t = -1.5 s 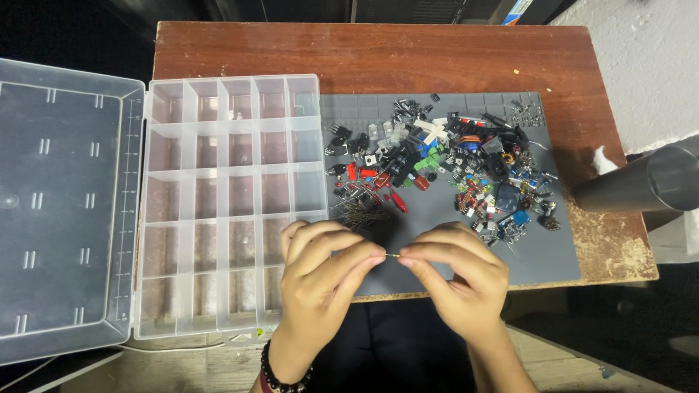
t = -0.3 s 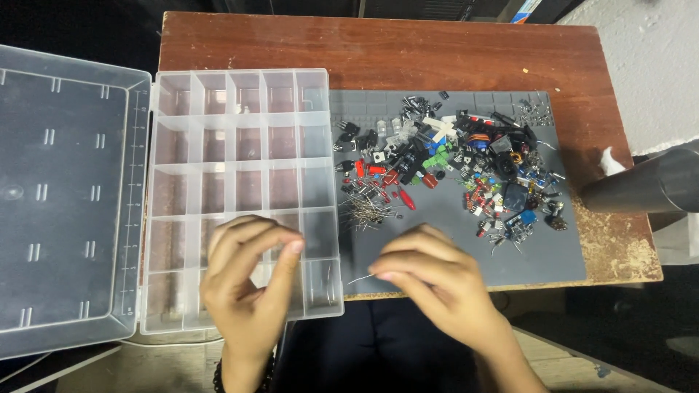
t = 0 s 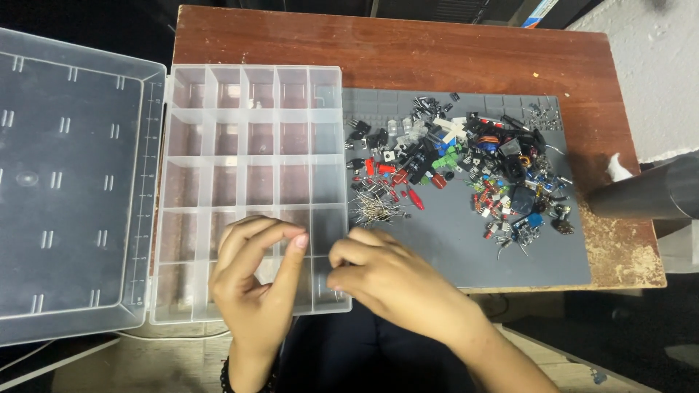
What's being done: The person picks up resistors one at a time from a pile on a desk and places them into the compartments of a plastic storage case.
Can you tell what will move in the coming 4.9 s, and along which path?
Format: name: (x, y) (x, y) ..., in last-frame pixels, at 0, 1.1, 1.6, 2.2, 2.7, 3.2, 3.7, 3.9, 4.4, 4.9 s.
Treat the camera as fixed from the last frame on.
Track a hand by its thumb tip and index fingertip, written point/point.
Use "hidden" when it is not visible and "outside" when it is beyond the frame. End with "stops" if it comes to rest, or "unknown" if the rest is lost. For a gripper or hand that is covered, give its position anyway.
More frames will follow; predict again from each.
small resistor with wire leads: hidden hidden hidden (381, 230) (388, 236) (398, 254) (404, 252) (403, 252) (396, 252) (394, 250)
left hand: (300, 234)/(301, 232) (341, 239)/(341, 238) (361, 243)/(363, 239) (364, 241)/(366, 237) (383, 247)/(385, 218) (382, 255)/(391, 251) (394, 258)/(396, 250) (395, 255)/(395, 249) (390, 256)/(392, 255) (391, 255)/(391, 254)
right hand: (340, 287)/(344, 291) (381, 223)/(380, 219) (397, 219)/(395, 218) (389, 225)/(389, 220) (398, 240)/(398, 227) (405, 252)/(408, 244) (411, 256)/(412, 252) (411, 254)/(410, 249) (410, 257)/(401, 251) (408, 257)/(400, 251)

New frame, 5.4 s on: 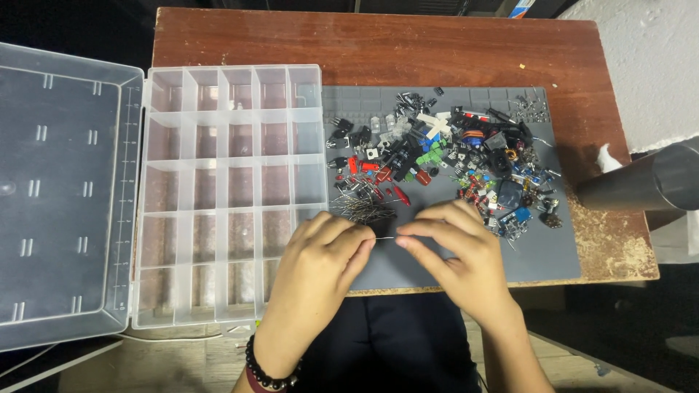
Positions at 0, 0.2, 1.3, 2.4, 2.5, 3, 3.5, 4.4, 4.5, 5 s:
small resistor with wire leads: (378, 238) (382, 240) (389, 236) (409, 242) (402, 245) (400, 253) (400, 253) (403, 250) (402, 251) (399, 255)
left hand: (371, 242)/(370, 240) (376, 244)/(375, 242) (381, 250)/(382, 225) (378, 246)/(380, 222) (389, 251)/(388, 224) (394, 252)/(392, 245) (396, 254)/(391, 252) (393, 260)/(396, 233) (394, 259)/(398, 243) (382, 251)/(388, 255)
right hand: (398, 242)/(399, 234) (383, 248)/(388, 239) (398, 237)/(397, 235) (419, 242)/(415, 242) (412, 245)/(409, 245) (410, 251)/(407, 251) (412, 253)/(409, 251) (410, 249)/(411, 249) (407, 252)/(406, 252) (406, 257)/(408, 255)

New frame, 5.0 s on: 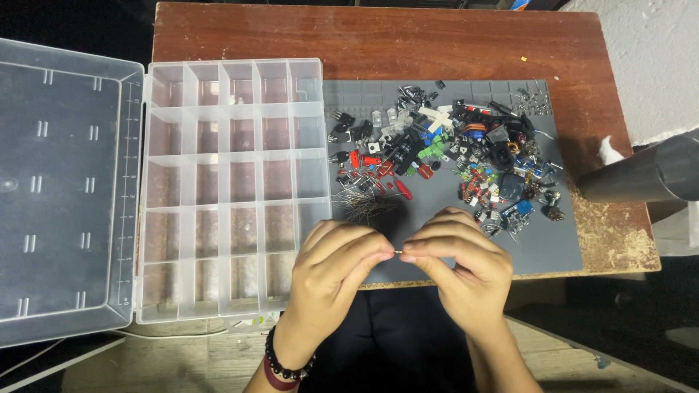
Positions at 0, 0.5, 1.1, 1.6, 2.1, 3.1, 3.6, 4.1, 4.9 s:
small resistor with wire leads: (398, 252) (397, 250) (404, 252) (387, 256) (351, 277) (307, 289) hidden hidden hidden
small resistor with wire leads: hidden hidden hidden hidden hidden hidden (369, 217) (379, 220) (394, 238)
left hand: (380, 248)/(387, 252) (366, 243)/(373, 246) (395, 257)/(396, 241) (372, 251)/(372, 253) (293, 263)/(289, 257) (294, 257)/(297, 255) (325, 257)/(327, 255) (336, 256)/(338, 251) (391, 250)/(381, 226)
right hand: (405, 254)/(406, 252) (408, 250)/(415, 252) (412, 254)/(418, 252) (405, 260)/(410, 259) (379, 285)/(372, 279) (374, 220)/(379, 196) (380, 220)/(374, 212) (389, 220)/(388, 215) (411, 245)/(421, 233)

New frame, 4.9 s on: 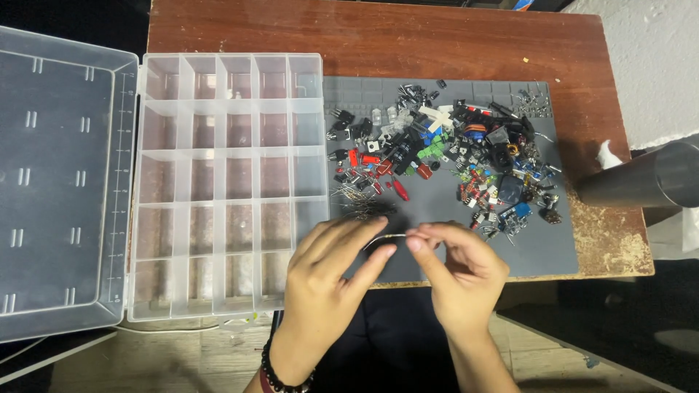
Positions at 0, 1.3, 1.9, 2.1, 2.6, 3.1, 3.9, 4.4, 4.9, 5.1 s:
small resistor with wire leads: (393, 235) (396, 250) (397, 253) (399, 258) (398, 251) (394, 247) (392, 249) (391, 256) stops
left hand: (391, 247)/(382, 223) (385, 256)/(387, 247) (387, 258)/(390, 253) (387, 261)/(392, 258) (389, 254)/(390, 248) (388, 255)/(388, 245) (383, 259)/(387, 248) (377, 260)/(385, 255) (380, 271)/(381, 249) (380, 264)/(386, 258)
right hand: (411, 242)/(421, 230) (397, 256)/(406, 245) (405, 256)/(404, 251) (409, 259)/(405, 257) (398, 259)/(408, 244) (399, 249)/(401, 245) (401, 251)/(399, 243) (400, 256)/(398, 250) (401, 257)/(402, 255) (396, 260)/(397, 261)

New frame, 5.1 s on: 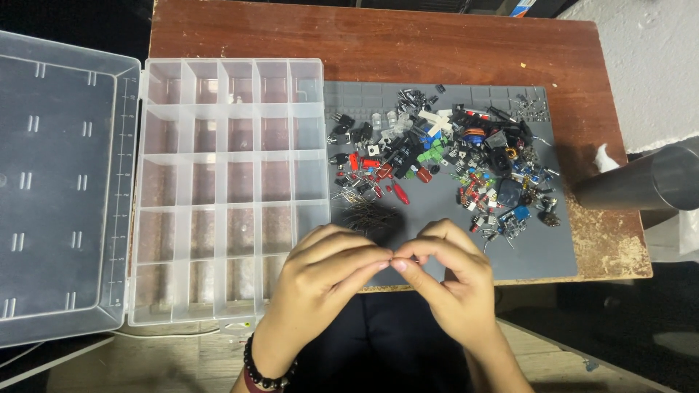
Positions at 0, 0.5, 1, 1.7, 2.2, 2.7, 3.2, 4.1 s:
left hand: (382, 262)/(388, 255) (383, 267)/(387, 262) (390, 264)/(393, 259) (377, 252)/(382, 252) (395, 267)/(392, 244) (386, 267)/(395, 260) (380, 251)/(381, 247) (372, 250)/(371, 250)
right hand: (397, 259)/(398, 259) (399, 266)/(399, 264) (403, 261)/(401, 261) (409, 258)/(410, 258) (408, 258)/(408, 258) (405, 264)/(406, 266) (422, 246)/(426, 242) (402, 256)/(406, 250)

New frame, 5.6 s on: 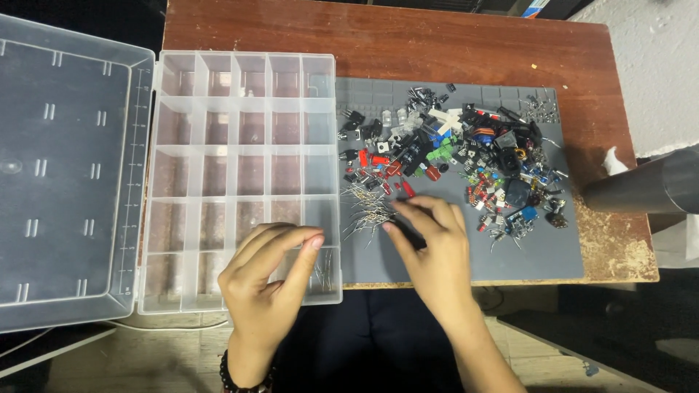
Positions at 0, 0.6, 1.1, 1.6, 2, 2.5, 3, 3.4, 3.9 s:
small resistor with wire leads: hidden (384, 220) (390, 220) (395, 221) (399, 219) (399, 230) (391, 224) (395, 226) (396, 243)
left hand: (317, 235)/(319, 237) (354, 241)/(353, 239) (362, 240)/(363, 236) (373, 239)/(372, 232) (379, 237)/(378, 220) (388, 238)/(391, 231) (368, 230)/(371, 222) (379, 236)/(384, 226) (389, 249)/(394, 241)
right hand: (388, 226)/(393, 203) (396, 224)/(394, 215) (401, 224)/(400, 218) (404, 226)/(407, 219) (410, 224)/(410, 219) (407, 234)/(406, 232) (409, 226)/(408, 224) (409, 229)/(412, 217) (400, 251)/(400, 241)

